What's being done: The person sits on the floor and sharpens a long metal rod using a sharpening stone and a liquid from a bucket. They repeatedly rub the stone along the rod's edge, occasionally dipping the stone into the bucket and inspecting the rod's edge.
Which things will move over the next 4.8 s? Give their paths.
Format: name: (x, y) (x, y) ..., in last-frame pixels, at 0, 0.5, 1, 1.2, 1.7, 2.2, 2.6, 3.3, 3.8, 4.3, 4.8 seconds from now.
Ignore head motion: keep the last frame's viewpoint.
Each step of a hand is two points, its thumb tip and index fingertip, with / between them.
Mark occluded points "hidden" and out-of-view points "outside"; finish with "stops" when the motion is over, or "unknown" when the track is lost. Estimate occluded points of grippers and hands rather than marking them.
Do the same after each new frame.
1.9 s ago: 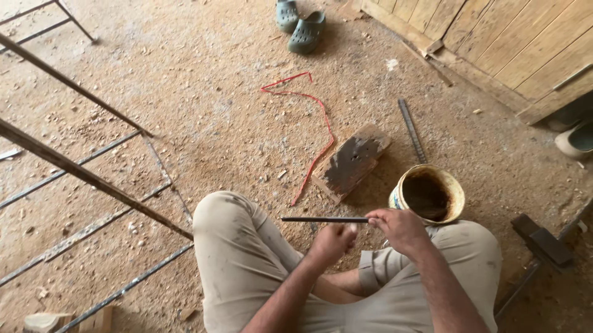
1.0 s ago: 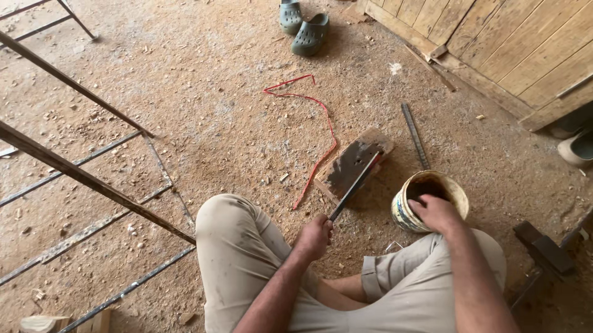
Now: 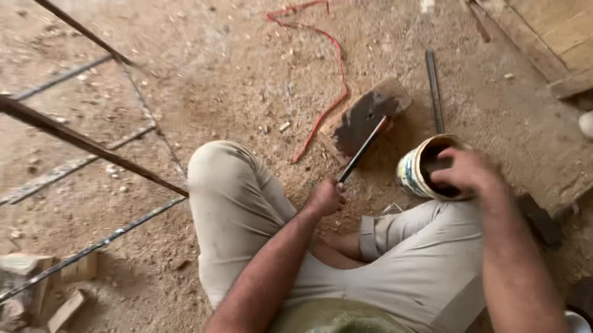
long flat metal blade with orange mark: (360, 154) (361, 137) (355, 144) (361, 134) (354, 148) (356, 147) (348, 158) (353, 146) (355, 148) (358, 140) (361, 141)
dark sharpening stone: hidden (359, 156) (377, 105) (357, 149) (376, 120) (375, 108) (362, 134) (377, 109) (382, 116) (361, 150) (353, 164)
left hand: (349, 191)/(345, 189) (341, 181)/(344, 184) (339, 176)/(338, 183) (339, 176)/(338, 183) (340, 176)/(337, 182) stops
right hand: (440, 182)/(445, 163) (355, 175)/(359, 149) (366, 118)/(374, 97) (350, 170)/(348, 148) (362, 142)/(364, 119) (365, 123)/(372, 103) (353, 154)/(352, 134) (367, 126)/(374, 107) (366, 132)/(372, 114) (353, 174)/(354, 153) (349, 178)/(350, 156)

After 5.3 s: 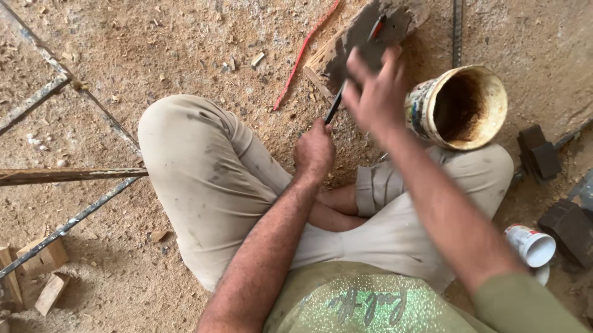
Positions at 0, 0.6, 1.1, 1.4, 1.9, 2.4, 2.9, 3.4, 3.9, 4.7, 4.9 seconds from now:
long flat metal blade with orange mark: (342, 93) (340, 91) (345, 73) (353, 55) (379, 76) (381, 82) (370, 72) (325, 66) (376, 108) (395, 131) (394, 128)
dark sharpening stone: (369, 60) (365, 64) (380, 16) (474, 82) hidden hidden hidden hidden hidden hidden hidden
left hand: (330, 126)/(326, 131) (328, 124)/(325, 127) (327, 122)/(326, 129) (334, 114)/(328, 108) (362, 122)/(364, 115) (379, 137)/(372, 113) (368, 117)/(366, 110) (370, 109)/(358, 112) (352, 83)/(347, 87) (341, 76)/(342, 77) (343, 73)/(341, 76)
right hand: (349, 85)/(356, 55) (346, 96)/(352, 65) (374, 34)/(389, 3) (466, 89)/(483, 57) (473, 113)/(472, 109) (463, 103)/(468, 99) (468, 69)/(461, 80) (371, 135)/(366, 122) (438, 172)/(425, 157) (453, 191)/(439, 181) (446, 190)/(438, 174)

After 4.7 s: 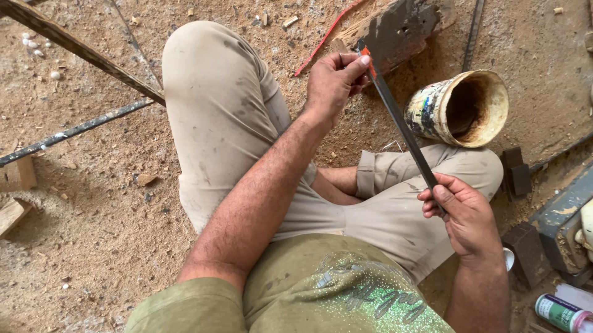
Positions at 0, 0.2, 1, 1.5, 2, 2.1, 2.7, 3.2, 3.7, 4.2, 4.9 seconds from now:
long flat metal blade with orange mark: (400, 124) (400, 121) (394, 116) (389, 112) (393, 112) (393, 112) (394, 111) (391, 111) (386, 125) (382, 130) (362, 105)
left hand: (364, 61)/(363, 64) (368, 58)/(363, 62) (370, 61)/(367, 59) (370, 60)/(364, 49) (356, 59)/(363, 56) (356, 59)/(362, 55) (364, 65)/(361, 62) (363, 66)/(357, 59) (364, 68)/(357, 60) (354, 56)/(351, 70) (354, 125)/(356, 132)
right hand: (441, 187)/(427, 179) (434, 186)/(427, 172) (431, 187)/(416, 181) (434, 179)/(418, 170) (422, 180)/(423, 164) (423, 180)/(422, 165) (421, 179)/(423, 164) (418, 181)/(419, 167) (419, 185)/(402, 179) (416, 186)/(399, 184) (456, 130)/(468, 119)

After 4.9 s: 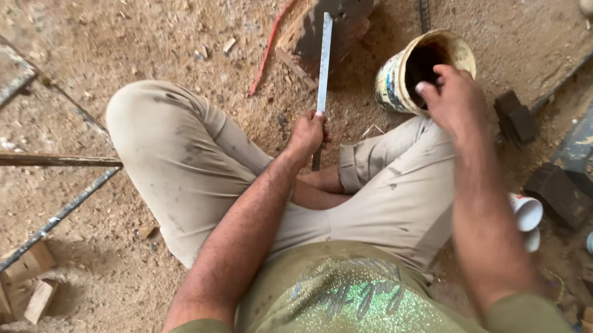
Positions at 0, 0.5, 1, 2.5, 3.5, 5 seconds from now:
long flat metal blade with orange mark: (322, 91) (314, 85) (319, 78) (325, 57) (318, 55) (315, 69)
dark sharpening stone: hidden hidden (364, 52) (330, 80) (324, 79) (331, 18)
left hand: (320, 113)/(326, 118) (311, 111)/(316, 121) (312, 105)/(319, 123) (310, 109)/(315, 128) (306, 110)/(314, 129) (309, 106)/(307, 112)
right hand: (423, 89)/(435, 71) (419, 98)/(428, 92) (355, 81)/(370, 49) (320, 105)/(325, 76) (312, 106)/(316, 74) (318, 38)/(325, 10)

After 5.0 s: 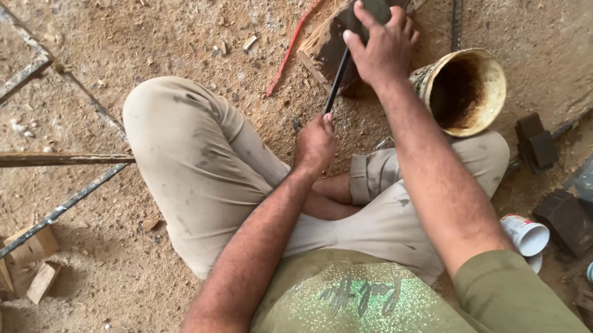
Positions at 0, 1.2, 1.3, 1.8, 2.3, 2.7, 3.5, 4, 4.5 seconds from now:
long flat metal blade with orange mark: (340, 74) (336, 84) (348, 39) (338, 67) (341, 68) (331, 81) (334, 90) (335, 104) (364, 148)
dark sharpening stone: (364, 19) (366, 39) (346, 72) (373, 21) (376, 3) (360, 38) hidden hidden hidden
left hand: (329, 113)/(326, 118) (328, 113)/(328, 118) (327, 110)/(326, 115) (324, 107)/(325, 115) (328, 110)/(325, 115) (326, 113)/(325, 122) (339, 120)/(348, 122) (365, 148)/(365, 136) (343, 123)/(341, 135)
right hand: (347, 39)/(358, 9) (345, 70)/(351, 42) (336, 95)/(339, 68) (357, 44)/(372, 16) (358, 26)/outside (337, 58)/(348, 31) (427, 91)/(443, 78) (403, 135)/(391, 130) (415, 202)/(401, 197)

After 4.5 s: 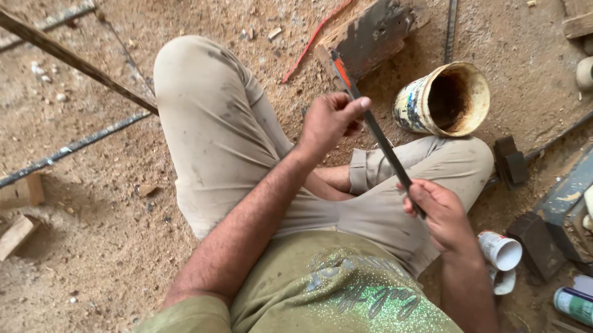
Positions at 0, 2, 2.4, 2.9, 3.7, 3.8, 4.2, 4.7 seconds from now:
long flat metal blade with orange mark: (377, 132) hidden (370, 108) (383, 94) (399, 105) (404, 105) (415, 102) (493, 125)
left hand: (366, 102)/(361, 115) (350, 91)/(352, 98) (360, 100)/(360, 108) (375, 121)/(371, 127) (380, 138)/(374, 132) (380, 141)/(375, 133) (383, 146)/(376, 151) (409, 160)/(403, 157)

